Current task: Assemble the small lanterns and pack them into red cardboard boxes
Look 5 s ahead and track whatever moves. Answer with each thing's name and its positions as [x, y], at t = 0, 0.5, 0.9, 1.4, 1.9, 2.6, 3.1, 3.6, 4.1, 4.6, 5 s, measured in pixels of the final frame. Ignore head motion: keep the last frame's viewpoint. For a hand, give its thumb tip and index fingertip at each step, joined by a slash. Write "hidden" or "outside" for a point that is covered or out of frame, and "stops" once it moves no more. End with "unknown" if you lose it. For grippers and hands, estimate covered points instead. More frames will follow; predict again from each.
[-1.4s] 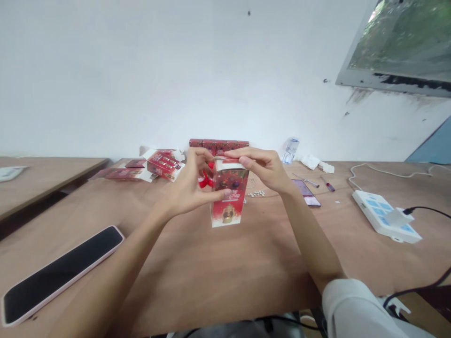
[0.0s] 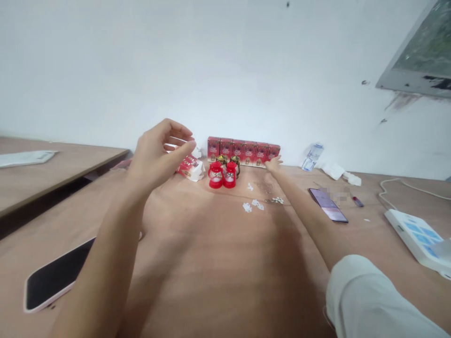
small red lantern: [230, 175] [229, 176] [241, 180] [235, 211] [236, 211] [242, 220] [250, 224] [252, 227] [252, 232] [253, 238] [252, 236]
silver button battery: hidden hidden hidden hidden hidden [269, 215] [268, 223] [264, 228] [261, 230] [257, 238] hidden
left hand: [196, 145]/[192, 139] [214, 162]/[213, 156] [235, 191]/[249, 176] [239, 214]/[236, 199] [240, 215]/[236, 201] [243, 222]/[242, 207] [251, 231]/[246, 212] [248, 233]/[251, 215] [249, 233]/[246, 219] [256, 242]/[254, 225] [252, 246]/[249, 222]
right hand: [262, 161]/[273, 152] [230, 176]/[235, 179] [248, 176]/[243, 180] [279, 197]/[276, 193] [274, 216]/[266, 213] [270, 219]/[269, 219] [274, 227]/[271, 226] [268, 231]/[267, 227] [266, 232]/[265, 226] [263, 240]/[258, 241] [274, 231]/[272, 228]

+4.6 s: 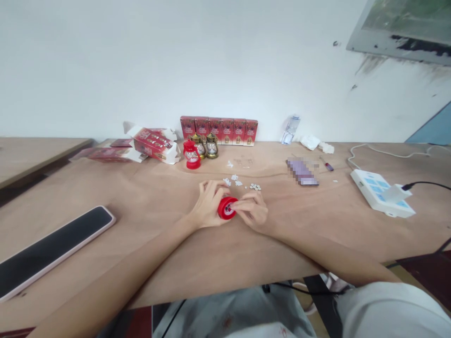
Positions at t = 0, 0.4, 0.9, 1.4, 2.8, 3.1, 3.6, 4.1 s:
small red lantern: [225, 207] [226, 205] [222, 194] [226, 195] [226, 194] [233, 199] [230, 195] [229, 192]
silver button battery: hidden hidden hidden hidden [250, 189] [241, 195] [232, 193] hidden
left hand: [232, 212]/[229, 197] [229, 216]/[226, 195] [225, 204]/[224, 183] [228, 204]/[227, 184] [228, 203]/[226, 184] [234, 208]/[234, 189] [235, 204]/[230, 186] [232, 202]/[228, 183]
right hand: [237, 208]/[231, 209] [247, 198]/[244, 195] [254, 194]/[249, 195] [247, 192]/[248, 191] [251, 191]/[249, 188] [246, 197]/[244, 196] [241, 206]/[230, 202] [251, 196]/[242, 183]

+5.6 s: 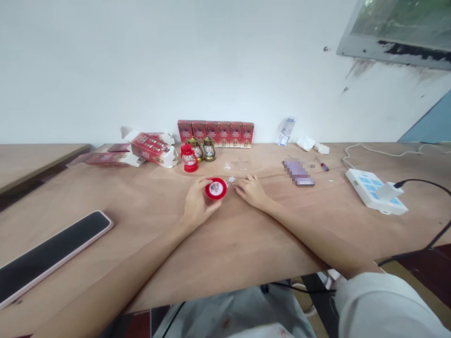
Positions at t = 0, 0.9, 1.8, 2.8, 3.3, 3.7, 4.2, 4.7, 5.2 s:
small red lantern: [216, 189] [221, 193] [225, 195] [226, 195] [221, 191] [217, 189] [216, 190] [214, 188] [212, 185]
white battery cover: [235, 185] [226, 193] [226, 195] [227, 195] [223, 191] [220, 190] [219, 190] [217, 189] [214, 185]
left hand: [219, 197]/[212, 182] [225, 203]/[221, 186] [228, 204]/[223, 188] [227, 205]/[225, 192] [224, 202]/[224, 192] [219, 199]/[220, 191] [219, 197]/[219, 191] [216, 196]/[217, 188] [215, 194]/[213, 184]
right hand: [236, 188]/[234, 188] [233, 201]/[225, 199] [229, 201]/[225, 203] [226, 199]/[231, 182] [252, 171]/[251, 170] [250, 169]/[248, 168] [241, 169]/[238, 169] [229, 168]/[229, 169] [223, 172]/[227, 174]

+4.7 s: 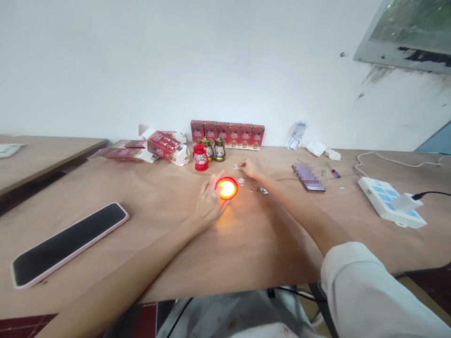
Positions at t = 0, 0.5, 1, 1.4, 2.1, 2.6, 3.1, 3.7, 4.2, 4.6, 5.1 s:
small red lantern: [225, 188] [223, 184] [223, 183] [224, 186] [223, 186] [223, 187] [223, 189] [218, 184] [210, 179] [206, 175] [218, 178]
thin wire handle: hidden hidden hidden hidden hidden hidden hidden hidden [254, 169] [259, 164] [244, 166]
left hand: [227, 195]/[228, 188] [225, 194]/[225, 183] [224, 192]/[224, 180] [225, 193]/[227, 183] [228, 195]/[229, 186] [230, 196]/[231, 187] [231, 197]/[229, 191] [227, 195]/[229, 185] [196, 174]/[199, 177] [196, 174]/[199, 175] [207, 177]/[211, 175]
right hand: [238, 169]/[238, 170] [237, 172]/[239, 174] [232, 179]/[228, 180] [234, 181]/[229, 185] [236, 187]/[231, 190] [232, 186]/[233, 178] [231, 189]/[230, 186] [255, 165]/[251, 159] [257, 172]/[255, 172] [260, 158]/[261, 160] [245, 159]/[243, 159]

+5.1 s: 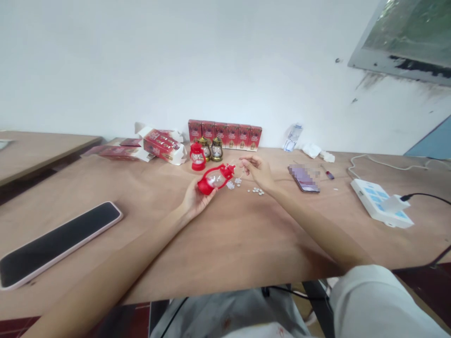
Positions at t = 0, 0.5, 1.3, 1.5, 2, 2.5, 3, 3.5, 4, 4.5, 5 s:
small red lantern: [215, 178] [218, 182] [219, 181] [221, 181] [224, 180] [216, 179] [223, 184] [228, 184] [220, 180] [247, 168] [269, 169]
thin wire handle: [241, 166] [238, 167] [240, 165] [240, 164] [242, 163] [238, 164] [240, 168] [243, 168] [232, 163] hidden hidden
left hand: [204, 177]/[209, 175] [207, 179]/[214, 177] [208, 179]/[216, 179] [209, 180]/[216, 179] [213, 180]/[221, 182] [206, 180]/[210, 184] [211, 180]/[217, 185] [216, 180]/[223, 182] [209, 178]/[217, 178] [198, 165]/[199, 161] [173, 160]/[178, 146]
right hand: [243, 159]/[241, 160] [240, 159]/[239, 160] [242, 158]/[240, 159] [241, 157]/[239, 159] [247, 155]/[245, 157] [244, 161]/[238, 162] [243, 163]/[241, 168] [245, 163]/[246, 166] [228, 176]/[228, 165] [248, 172]/[246, 153] [264, 168]/[268, 156]

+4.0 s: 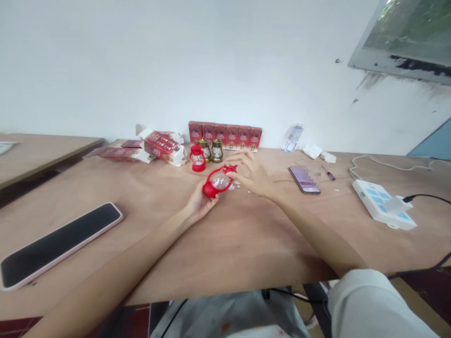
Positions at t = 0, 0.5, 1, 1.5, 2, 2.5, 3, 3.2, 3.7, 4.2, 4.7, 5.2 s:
small red lantern: [219, 181] [246, 169] [269, 170] [274, 170] stops
red cardboard box: [165, 147] [165, 147] [163, 146] [193, 142] [234, 160] [245, 157] [244, 157] [240, 152] [240, 149] [236, 149] [236, 152] [237, 156]
left hand: [209, 179]/[216, 179] [198, 167]/[199, 163] [173, 161]/[178, 147] [201, 153]/[185, 133] [232, 173]/[229, 147] [243, 173]/[257, 147] [241, 169]/[251, 150] [243, 167]/[247, 147] [248, 168]/[243, 145] [243, 156]/[241, 140] [243, 162]/[242, 146] [247, 168]/[248, 151]
right hand: [227, 177]/[227, 166] [248, 173]/[246, 154] [264, 169]/[268, 157] [236, 157]/[237, 145] [246, 157]/[239, 153] [264, 147]/[258, 150] [263, 149]/[258, 151] [259, 154]/[256, 149] [259, 148]/[259, 143] [265, 140]/[255, 138] [258, 150]/[253, 144] [250, 157]/[254, 152]

